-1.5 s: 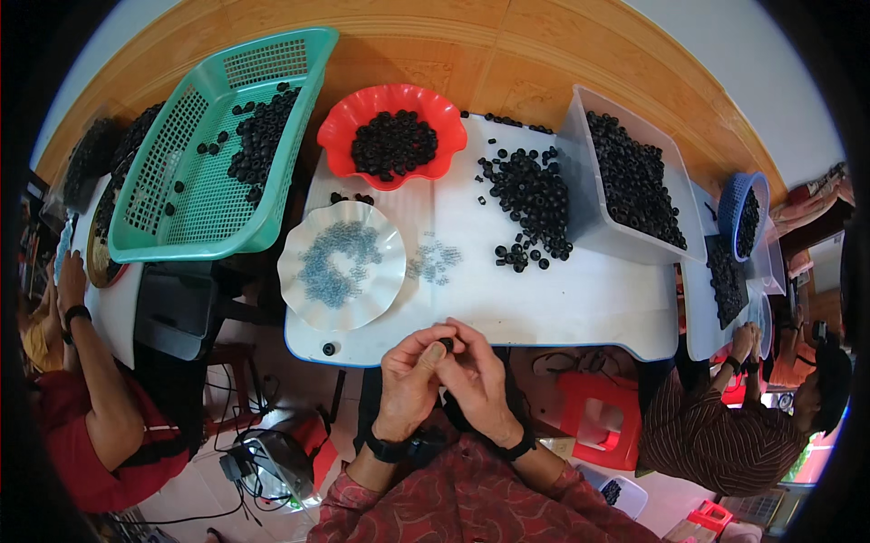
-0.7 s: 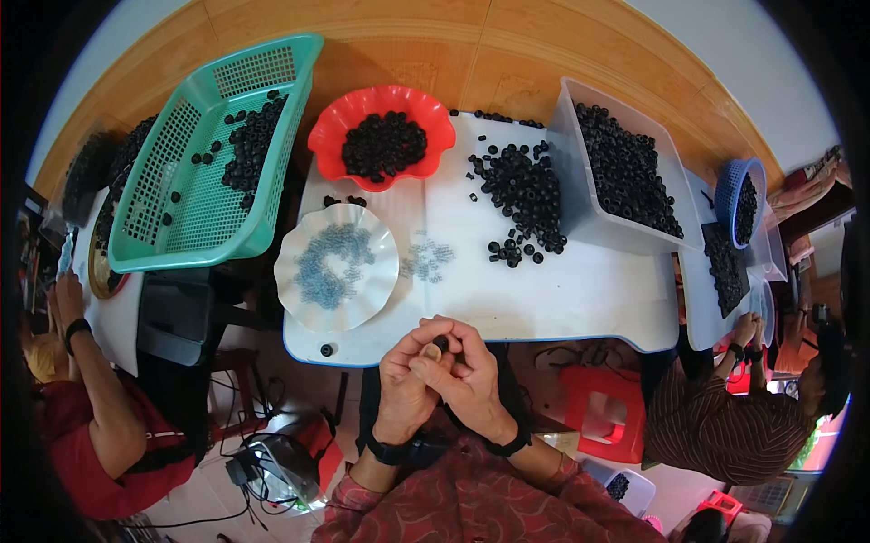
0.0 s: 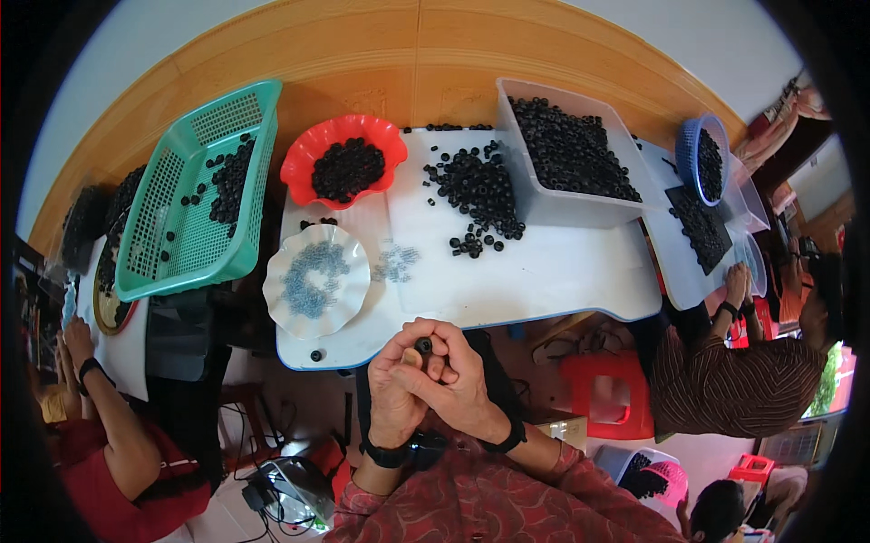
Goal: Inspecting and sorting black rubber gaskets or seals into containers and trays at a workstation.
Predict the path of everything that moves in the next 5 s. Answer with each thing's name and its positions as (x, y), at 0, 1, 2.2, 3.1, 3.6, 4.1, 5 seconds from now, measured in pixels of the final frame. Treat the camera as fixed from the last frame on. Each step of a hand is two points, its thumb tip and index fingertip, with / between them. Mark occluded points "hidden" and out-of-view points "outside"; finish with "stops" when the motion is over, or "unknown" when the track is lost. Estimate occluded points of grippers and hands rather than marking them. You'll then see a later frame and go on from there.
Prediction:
black rubber ring seal: (424, 346) (448, 362) (415, 314) hidden hidden hidden hidden
left hand: (408, 360)/(425, 329) (424, 376)/(452, 343) (400, 305)/(413, 299) (345, 231)/(358, 226) (387, 307)/(397, 301) (390, 309)/(398, 301) (395, 310)/(402, 303)
right hand: (400, 374)/(417, 328) (415, 385)/(445, 340) (429, 339)/(435, 309) (438, 310)/(437, 298) (417, 288)/(418, 277) (413, 288)/(410, 275) (430, 287)/(428, 277)

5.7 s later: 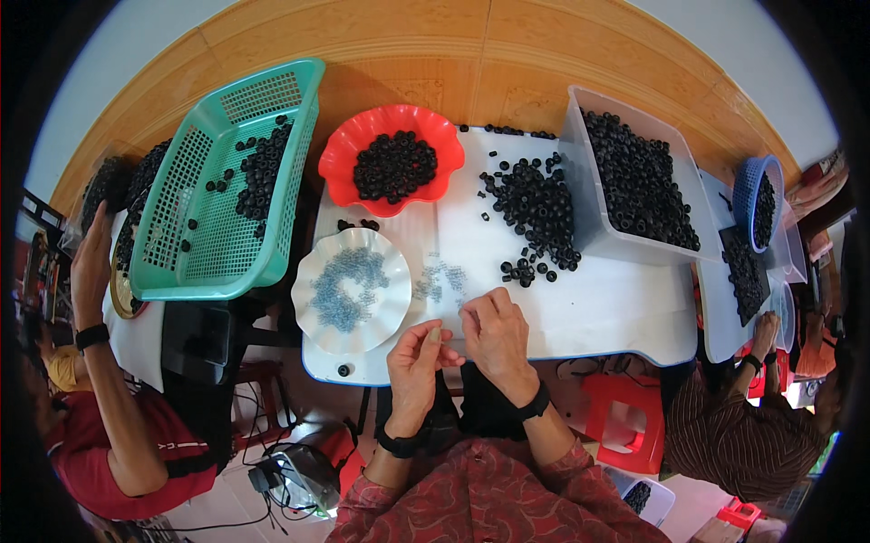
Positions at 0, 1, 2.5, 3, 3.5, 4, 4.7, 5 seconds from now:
black rubber ring seal: hidden hidden hidden hidden hidden hidden (491, 293) (487, 317)
right hand: (468, 315)/(472, 311) (462, 319)/(463, 314) (466, 302)/(467, 292) (466, 314)/(470, 308) (479, 340)/(479, 338) (523, 319)/(524, 317) stops

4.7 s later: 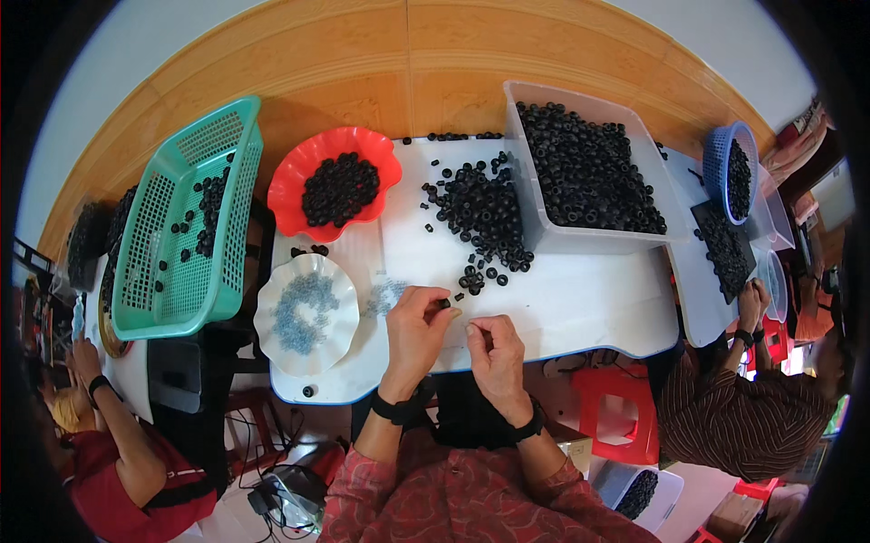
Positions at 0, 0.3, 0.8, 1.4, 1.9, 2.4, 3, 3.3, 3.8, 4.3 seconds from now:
black rubber ring seal: (443, 304) (438, 329) (426, 343) (427, 351) (426, 352) stops
small black plug: (459, 296) (459, 296) (459, 296) (459, 296) (459, 296) (459, 296) (459, 296) (460, 299) (461, 304) (450, 331)
tiny bluish metal spring: (470, 323) (467, 326) (451, 346) (438, 350) (430, 352) hidden hidden hidden hidden hidden
left hand: (453, 312)/(446, 295) (441, 340)/(439, 318) (417, 348)/(430, 331) (413, 346)/(432, 338) (412, 348)/(429, 342) (419, 357)/(431, 348) (413, 357)/(428, 350) stops
right hand: (473, 330)/(477, 324) (473, 330)/(477, 325) (462, 347)/(464, 340) (450, 355)/(450, 349) (441, 358)/(440, 351) (440, 362)/(442, 359) (464, 316)/(462, 306) (470, 305)/(462, 290) (467, 309)/(467, 295) (454, 336)/(451, 327)

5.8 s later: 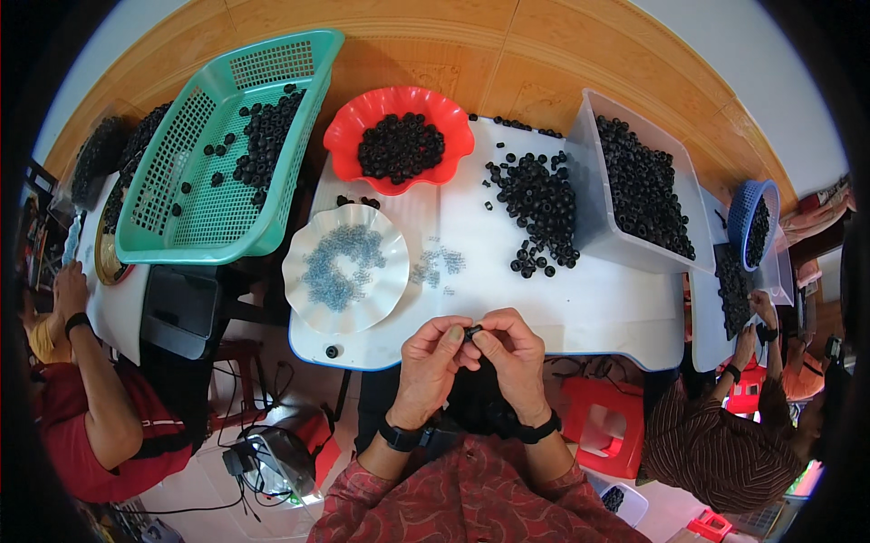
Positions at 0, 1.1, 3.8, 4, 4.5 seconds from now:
small black plug: (477, 329) (476, 331) (467, 336) (465, 336) (462, 342)
right hand: (481, 335)/(482, 327) (479, 337)/(478, 327) (471, 341)/(477, 332) (470, 343)/(476, 334) (464, 349)/(474, 338)

